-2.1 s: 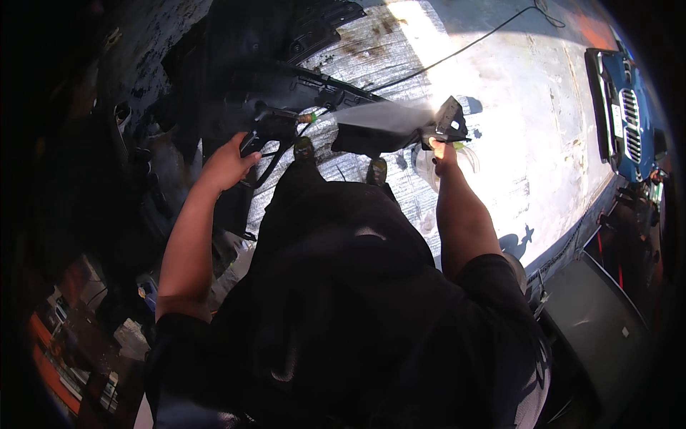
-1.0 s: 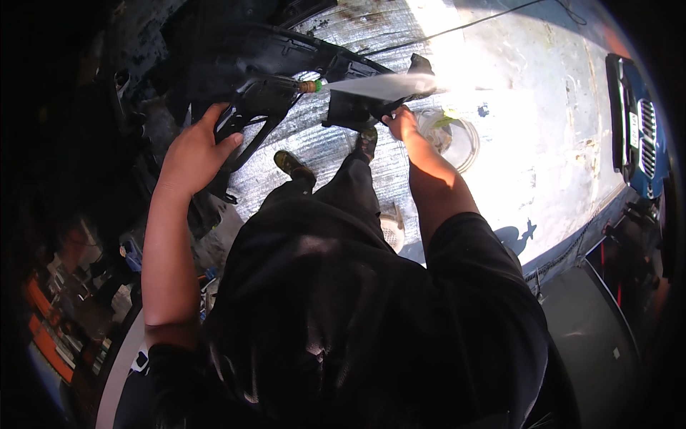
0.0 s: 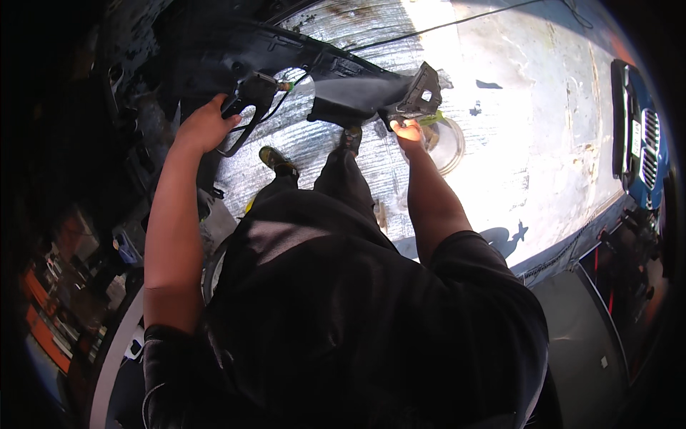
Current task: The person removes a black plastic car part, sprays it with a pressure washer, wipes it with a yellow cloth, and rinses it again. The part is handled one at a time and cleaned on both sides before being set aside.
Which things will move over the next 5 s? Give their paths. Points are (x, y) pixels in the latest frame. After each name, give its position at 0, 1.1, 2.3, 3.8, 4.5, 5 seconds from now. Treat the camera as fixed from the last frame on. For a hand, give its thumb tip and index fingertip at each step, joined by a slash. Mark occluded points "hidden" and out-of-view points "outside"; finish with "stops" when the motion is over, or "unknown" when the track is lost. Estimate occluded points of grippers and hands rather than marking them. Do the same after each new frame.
black plastic fender liner: (300, 56) (298, 44) (311, 44) (272, 101) stops
pressure washer spray gun: (253, 94) (266, 174) (277, 123) hidden hidden hidden
yellow cloth: hidden (410, 139) hidden (241, 83) (295, 62) (276, 71)
left hand: (236, 118)/(223, 99) (263, 192)/(250, 184) (259, 114)/(255, 111) (238, 151)/(234, 146) (248, 157)/(247, 148) (231, 153)/(230, 146)
right hand: (390, 121)/(402, 121) (438, 44)/(442, 49) (402, 133)/(409, 129) (239, 90)/(242, 84) (308, 64)/(314, 57) (309, 67)/(305, 62)

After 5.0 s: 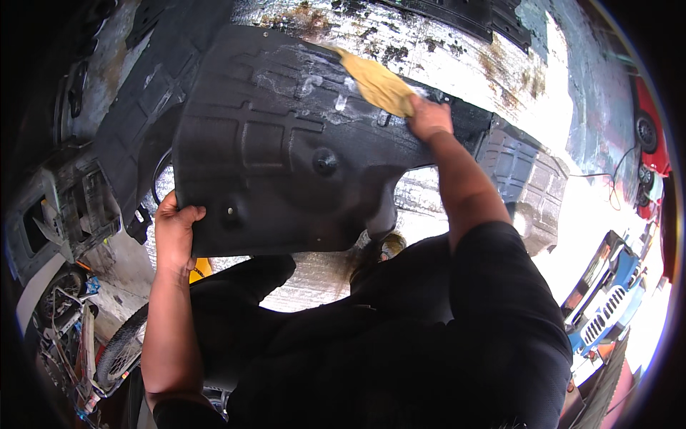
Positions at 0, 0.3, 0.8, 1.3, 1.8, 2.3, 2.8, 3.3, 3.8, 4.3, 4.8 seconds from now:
black plastic fender liner: (348, 145) (354, 134) (346, 126) (345, 127) (349, 127) (366, 117) (360, 114) (364, 108) (371, 99) (379, 101) (389, 101)
yellow cloth: (378, 86) (410, 83) (226, 125) (181, 134) (362, 128) (236, 129) (247, 174) (235, 126) (352, 155) (316, 161) (370, 182)
left hand: (199, 211)/(203, 189) (225, 214)/(229, 190) (212, 217)/(214, 197) (219, 224)/(225, 206) (216, 205)/(223, 183) (215, 164)/(220, 150) (201, 137)/(215, 137) (204, 141)/(222, 143) (187, 112)/(199, 114) (193, 79)/(203, 83) (191, 48)/(201, 53)
right hand: (415, 116)/(412, 104) (388, 92)/(404, 84) (201, 167)/(203, 142) (185, 151)/(180, 128) (364, 129)/(366, 114) (232, 157)/(239, 138) (237, 157)/(242, 141) (222, 88)/(241, 74) (362, 151)/(367, 134) (325, 182)/(319, 165) (368, 194)/(365, 176)

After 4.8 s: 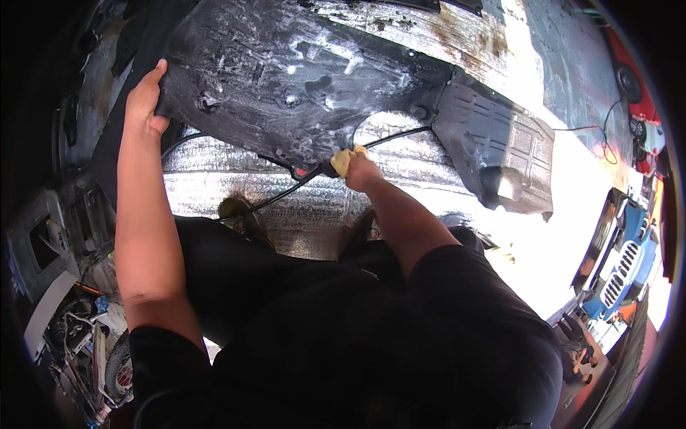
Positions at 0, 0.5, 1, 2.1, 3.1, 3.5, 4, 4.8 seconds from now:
black plastic fender liner: (348, 80) (335, 84) (368, 77) (359, 65) (363, 68) (363, 69) (375, 70) (405, 70)
yellow cloth: (346, 160) (514, 175) hidden (470, 105) (460, 153) (397, 109) (470, 197) (515, 254)
left hand: (165, 61)/(175, 65) (77, 102)/(81, 110) (175, 82)/(180, 43) (383, 116)/(395, 85) (364, 115)/(382, 90) (357, 105)/(381, 89) (375, 112)/(384, 85) (430, 122)/(446, 94)
right hand: (348, 173)/(342, 158) (525, 197)/(524, 181) (497, 271)/(491, 269) (468, 105)/(480, 105) (439, 145)/(448, 138) (379, 124)/(390, 111) (464, 191)/(458, 175) (467, 276)/(468, 274)

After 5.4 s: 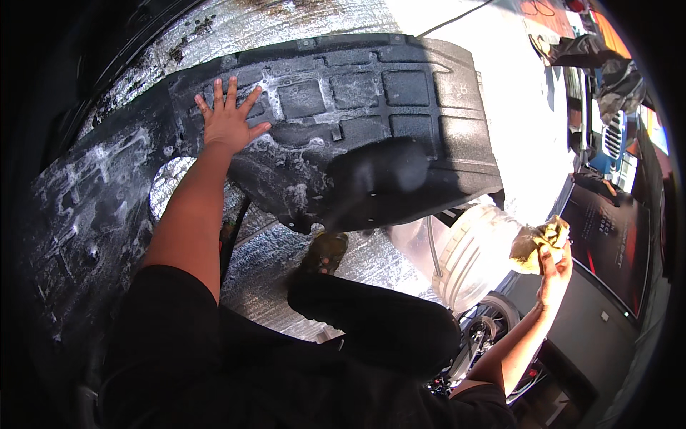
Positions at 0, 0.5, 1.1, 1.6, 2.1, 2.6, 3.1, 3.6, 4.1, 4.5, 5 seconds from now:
black plastic fender liner: (188, 118) (190, 124) (197, 123) (195, 128) (201, 127) (198, 126) (195, 125) (192, 127) (194, 130) (195, 126) (204, 122)
yellow cloth: (538, 245) (359, 75) (417, 68) (448, 122) (447, 157) (462, 197) (382, 216) (302, 193) (351, 172) (366, 187) (436, 166)
right hand: (541, 242)/(550, 226) (320, 62)/(335, 55) (397, 66)/(411, 61) (415, 118)/(426, 110) (423, 147)/(431, 134) (451, 186)/(456, 175) (377, 222)/(377, 206) (290, 200)/(282, 190) (341, 170)/(336, 160) (372, 199)/(375, 186) (452, 160)/(451, 149)

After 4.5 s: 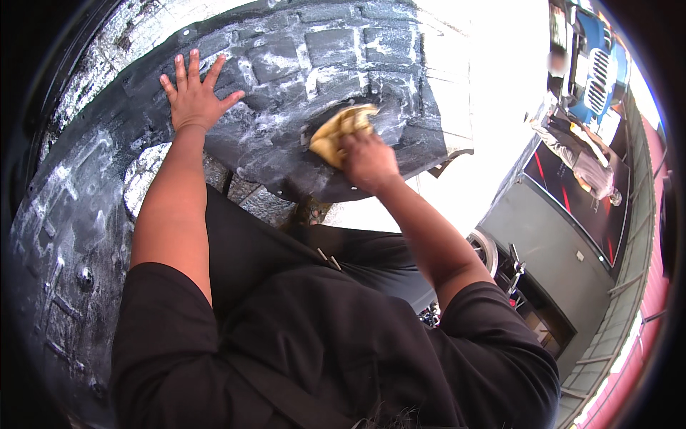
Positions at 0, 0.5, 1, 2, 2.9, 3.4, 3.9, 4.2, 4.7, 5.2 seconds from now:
black plastic fender liner: (155, 107) (164, 101) (162, 102) (159, 109) (106, 153) (99, 153) (72, 248) (76, 329) hidden hidden
pressure washer spray gun: hidden hidden hidden hidden hidden (203, 280) (206, 210) (289, 206) hidden hidden
yellow cloth: (341, 131) (416, 108) (435, 112) outside (517, 214) (506, 209) (495, 204) stops
right hand: (354, 151)/(355, 137) (435, 111)/(433, 99) (451, 126)/(456, 127) (374, 9)/(385, 7) (530, 240)/(538, 222) (260, 298)/(247, 274) (183, 207)/(186, 212) (256, 210)/(263, 203) unknown

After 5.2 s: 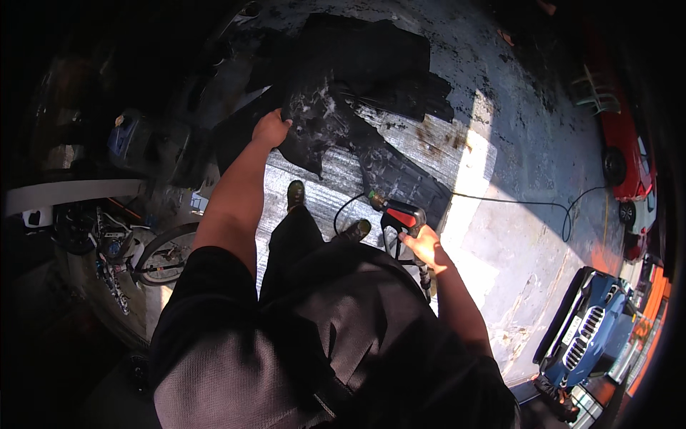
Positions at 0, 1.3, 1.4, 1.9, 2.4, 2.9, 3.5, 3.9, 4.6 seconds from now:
black plastic fender liner: (338, 129) (281, 159) (281, 154) (283, 157) (277, 153) (287, 153) (321, 158) (329, 167) (332, 163)
pressure washer spray gun: (404, 218) (326, 170) (322, 184) (341, 146) (335, 161) (336, 194) (368, 211) (375, 213) (391, 227)
left hand: (286, 123)/(279, 111) (230, 168)/(229, 164) (229, 168)/(226, 164) (229, 164)/(225, 159) (227, 166)/(224, 159) (231, 155)/(228, 148) (256, 166)/(254, 151) (258, 161)/(250, 153) (260, 158)/(249, 154)
right hand: (399, 235)/(404, 227) (325, 185)/(340, 181) (324, 187)/(340, 183) (338, 153)/(352, 159) (333, 174)/(346, 175) (340, 200)/(355, 198) (371, 219)/(376, 225) (377, 226)/(385, 228) (393, 235)/(390, 233)

